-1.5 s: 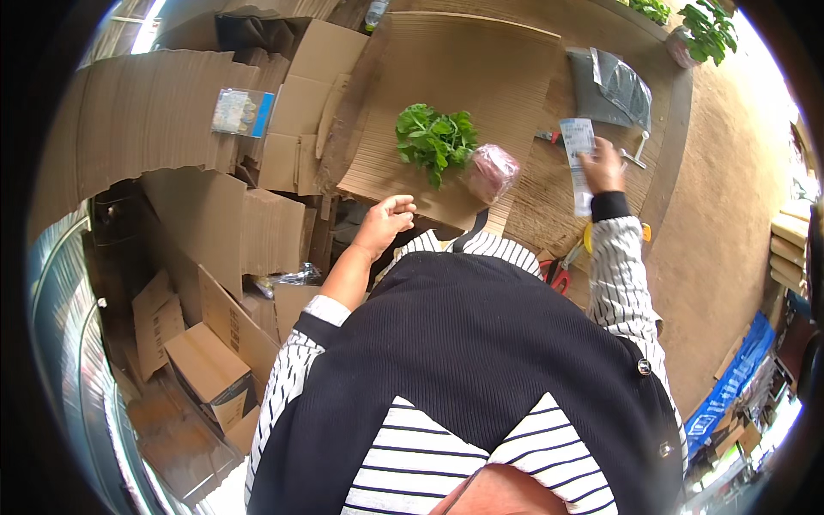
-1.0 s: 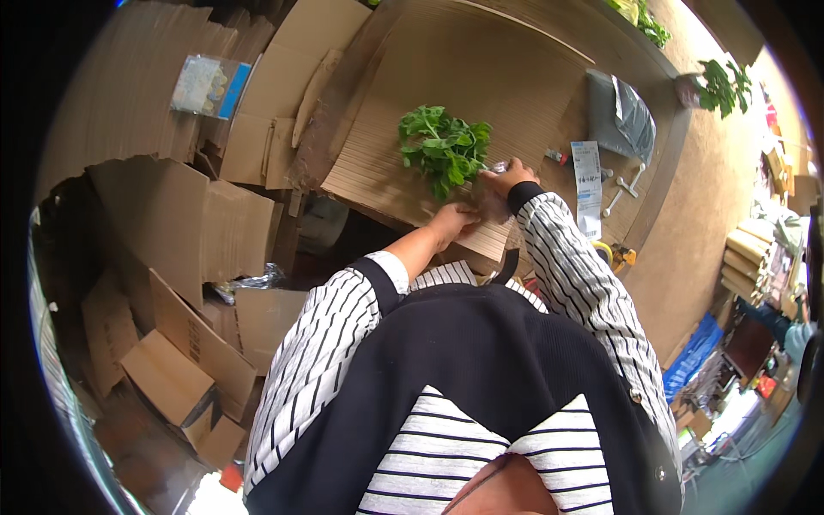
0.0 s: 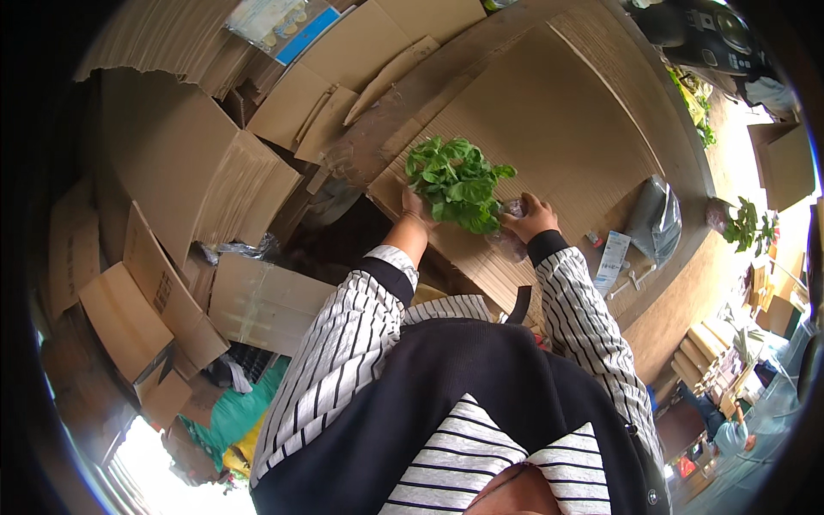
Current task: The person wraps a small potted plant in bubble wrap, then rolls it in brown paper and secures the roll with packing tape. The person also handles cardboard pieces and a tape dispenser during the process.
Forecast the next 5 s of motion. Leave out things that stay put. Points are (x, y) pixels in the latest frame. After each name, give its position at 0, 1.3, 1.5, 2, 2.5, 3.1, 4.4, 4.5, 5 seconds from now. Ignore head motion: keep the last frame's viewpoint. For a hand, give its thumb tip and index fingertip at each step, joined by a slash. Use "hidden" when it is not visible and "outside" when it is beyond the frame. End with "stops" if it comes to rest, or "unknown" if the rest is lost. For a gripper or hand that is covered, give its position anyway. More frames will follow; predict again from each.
leafy potted plant with plastic-wrapped pot: (469, 196) (474, 198) (477, 199) (482, 190) stops
small clear bag of gray granules: (661, 221) (661, 221) (661, 221) (661, 221) (661, 221) (670, 201) (559, 277) (557, 276) (542, 259)
left hand: (420, 163)/(443, 157) (474, 261)/(484, 255) (482, 258)/(489, 252) (517, 237)/(532, 224) (517, 287)/(528, 278) (500, 299)/(503, 287) (542, 264)/(546, 250) (539, 263)/(545, 253) (524, 281)/(521, 250)
right hand: (503, 220)/(524, 195) (498, 216)/(523, 199) (527, 200)/(537, 192) (577, 311)/(578, 308) (626, 257)/(632, 255) (673, 222)/(672, 215) (548, 304)/(559, 273) (552, 303)/(570, 271) (531, 273)/(549, 257)

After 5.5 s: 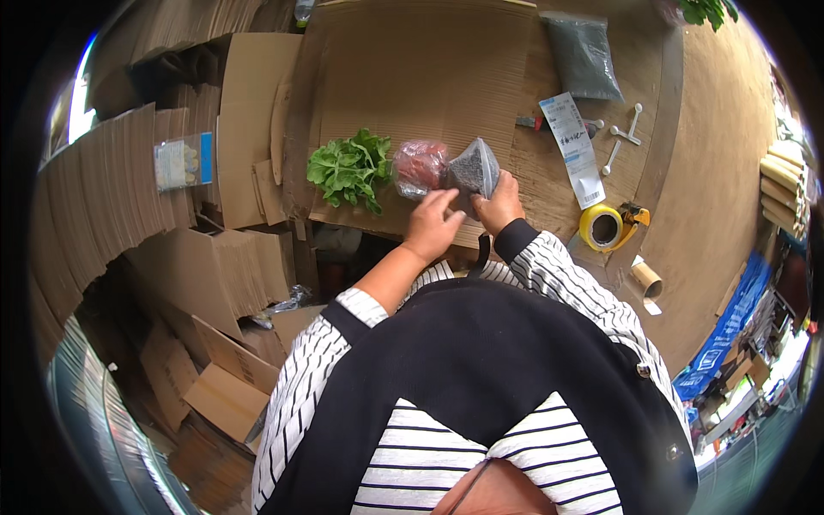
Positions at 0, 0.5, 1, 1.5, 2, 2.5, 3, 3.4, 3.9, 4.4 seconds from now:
leafy potted plant with plastic-wrapped pot: (380, 169) (370, 166) (371, 167) (379, 169) (380, 168) (386, 172) (389, 171) (398, 172) (397, 172) (390, 177)
small clear bag of gray granules: (474, 169) (475, 175) (471, 179) (479, 176) (479, 176) (486, 180) (479, 172) (487, 171) (484, 174) (460, 181)
left hand: (460, 215)/(451, 184) (423, 205)/(421, 140) (434, 188)/(423, 142) (442, 190)/(432, 144) (449, 187)/(436, 141) (466, 192)/(451, 148) (471, 185)/(457, 145) (483, 173)/(468, 141) (430, 232)/(429, 213) (441, 229)/(448, 210)
right hand: (475, 196)/(497, 176) (464, 204)/(506, 170) (460, 208)/(498, 179) (458, 212)/(498, 185) (463, 205)/(499, 180) (479, 219)/(512, 184) (486, 192)/(496, 152) (485, 212)/(488, 153) (484, 206)/(481, 155) (464, 200)/(443, 158)

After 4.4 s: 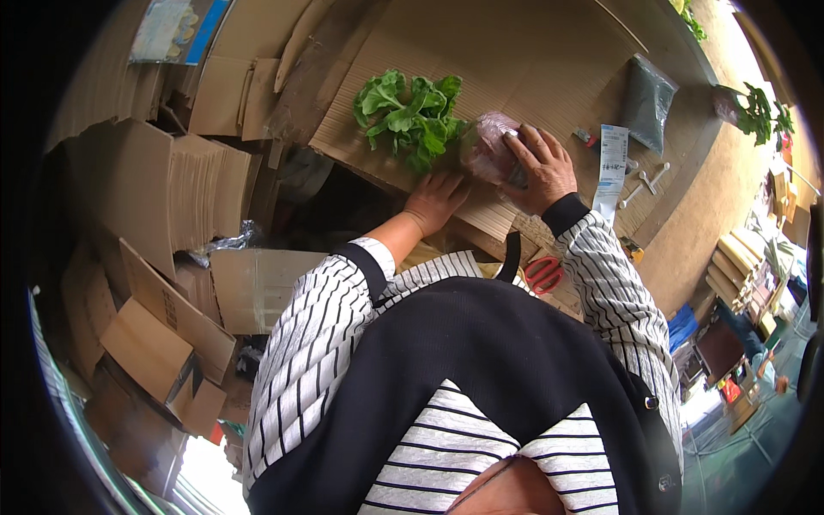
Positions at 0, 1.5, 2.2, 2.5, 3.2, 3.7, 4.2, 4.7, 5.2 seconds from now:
leafy potted plant with plastic-wrapped pot: (440, 131) (439, 112) (446, 116) (439, 116) (441, 108) (448, 95) (454, 51) hidden hidden
small clear bag of gray granules: (518, 167) (517, 163) (533, 167) (523, 170) (526, 163) (531, 155) (547, 120) (561, 97) (555, 90)
brown corrugated cardboard sheet: (476, 71) (485, 73) (483, 65) (489, 63) (488, 50) (484, 46) (471, 52) (478, 45) (473, 42)
left hand: (452, 202)/(468, 186) (472, 174)/(469, 174) (473, 165)/(466, 170) (465, 168)/(465, 168) (460, 162)/(465, 161) (471, 152)/(472, 146) (499, 109)/(492, 103) (513, 80)/(503, 81) (514, 74)/(504, 75)
right hand: (507, 186)/(508, 137) (505, 174)/(511, 129) (514, 185)/(567, 161) (517, 181)/(551, 167) (499, 225)/(549, 168) (516, 203)/(548, 155) (539, 162)/(553, 124) (562, 123)/(549, 117) (554, 112)/(562, 87)

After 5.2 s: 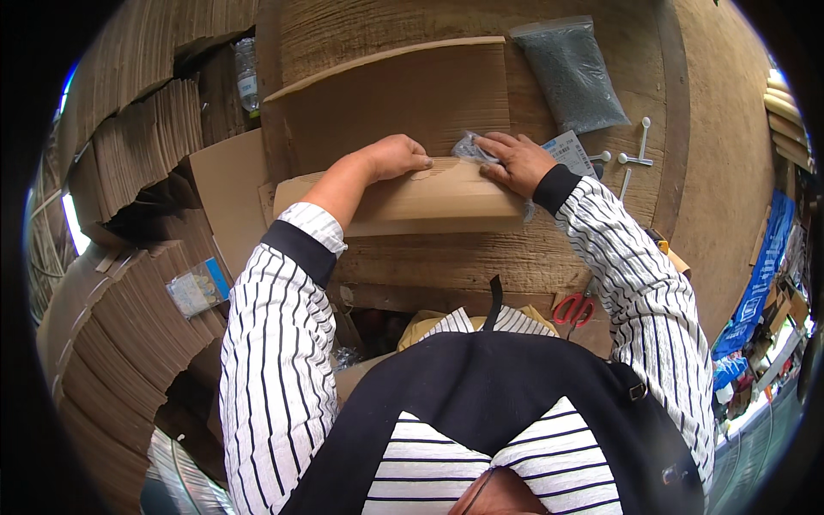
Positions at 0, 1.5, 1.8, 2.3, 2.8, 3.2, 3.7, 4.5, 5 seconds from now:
small clear bag of gray granules: (471, 147) (477, 128) (471, 131) (476, 135) (475, 140) (474, 143) (473, 135) (538, 197) (539, 195)
brown corrugated cardboard sheet: (393, 142) (394, 145) (395, 149) (392, 159) (399, 162) (402, 166) (402, 159) stops
left hand: (426, 165)/(426, 165) (427, 150)/(426, 155) (431, 148)/(429, 153) (456, 197)/(454, 148) (446, 229)/(461, 176) (448, 228)/(459, 186) (445, 223)/(456, 167) (442, 225)/(453, 168) (439, 212)/(450, 145)
right hand: (481, 173)/(479, 133) (479, 203)/(485, 128) (483, 202)/(482, 123) (489, 204)/(487, 131) (470, 146)/(475, 125) (476, 146)/(477, 138) (467, 134)/(473, 125) (449, 149)/(471, 146) (453, 138)/(465, 135)

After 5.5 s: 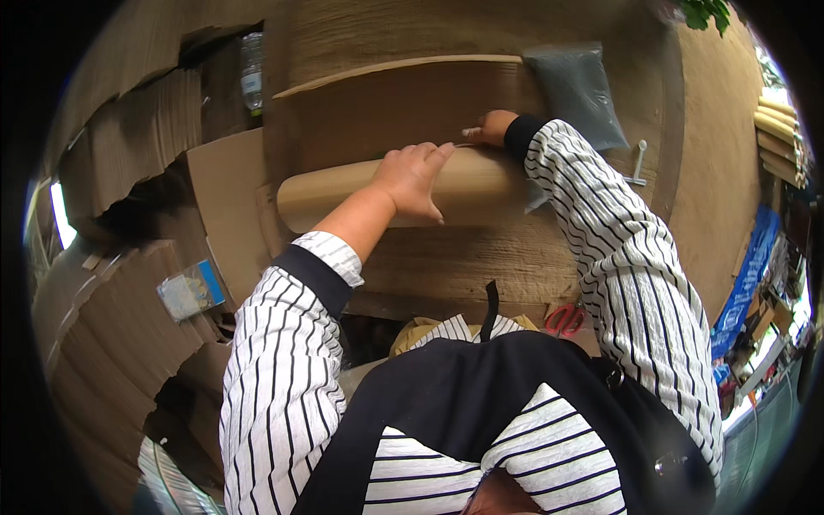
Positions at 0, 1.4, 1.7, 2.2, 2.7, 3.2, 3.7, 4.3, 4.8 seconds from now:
small clear bag of gray granules: (536, 198) (498, 173) (506, 186) (497, 187) (497, 180) (498, 177) (499, 178) (494, 189) (501, 177)
left hand: (436, 216)/(451, 145) (416, 233)/(440, 161) (415, 235)/(440, 164) (413, 237)/(434, 169) (413, 231)/(431, 165) (412, 231)/(422, 169) (412, 228)/(422, 166) (417, 228)/(423, 169) (414, 225)/(423, 162)
right hand: (458, 137)/(477, 135) (499, 218)/(485, 188) (511, 192)/(511, 148) (488, 193)/(490, 141) (500, 226)/(501, 194) (504, 191)/(487, 180) (500, 157)/(491, 148) (498, 138)/(491, 154) (493, 217)/(509, 162)

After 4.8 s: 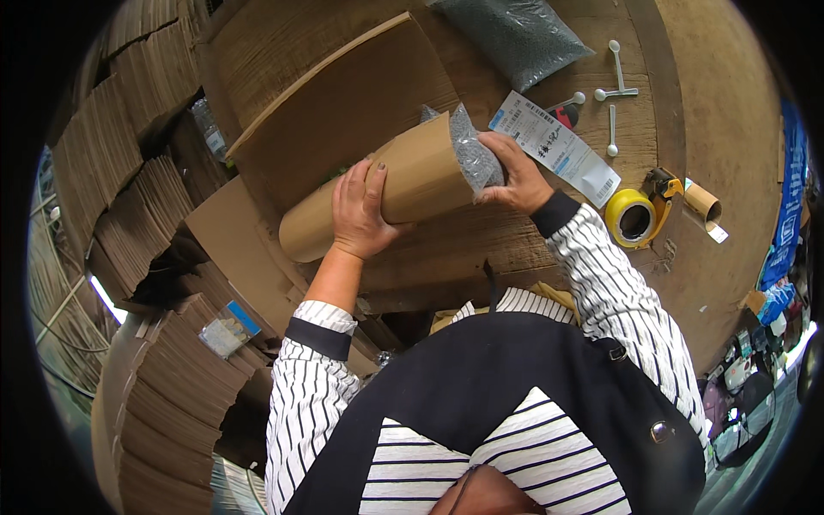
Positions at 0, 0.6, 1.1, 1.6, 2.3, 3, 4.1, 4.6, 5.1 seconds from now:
small clear bag of gray granules: (474, 154) (471, 144) (447, 151) (461, 155) (492, 164) hidden hidden hidden hidden
left hand: (406, 222)/(386, 167) (411, 223)/(385, 176) (409, 221)/(380, 179) (405, 220)/(378, 170) (422, 218)/(397, 159) (421, 212)/(395, 147) (436, 191)/(412, 123) (436, 186)/(417, 126) (425, 181)/(413, 127)
right hand: (476, 198)/(478, 136) (470, 164)/(463, 136) (450, 169)/(435, 127) (448, 141)/(430, 107) (466, 138)/(450, 116) (470, 192)/(426, 128) (466, 185)/(435, 113) (481, 184)/(439, 123) (469, 176)/(424, 114)

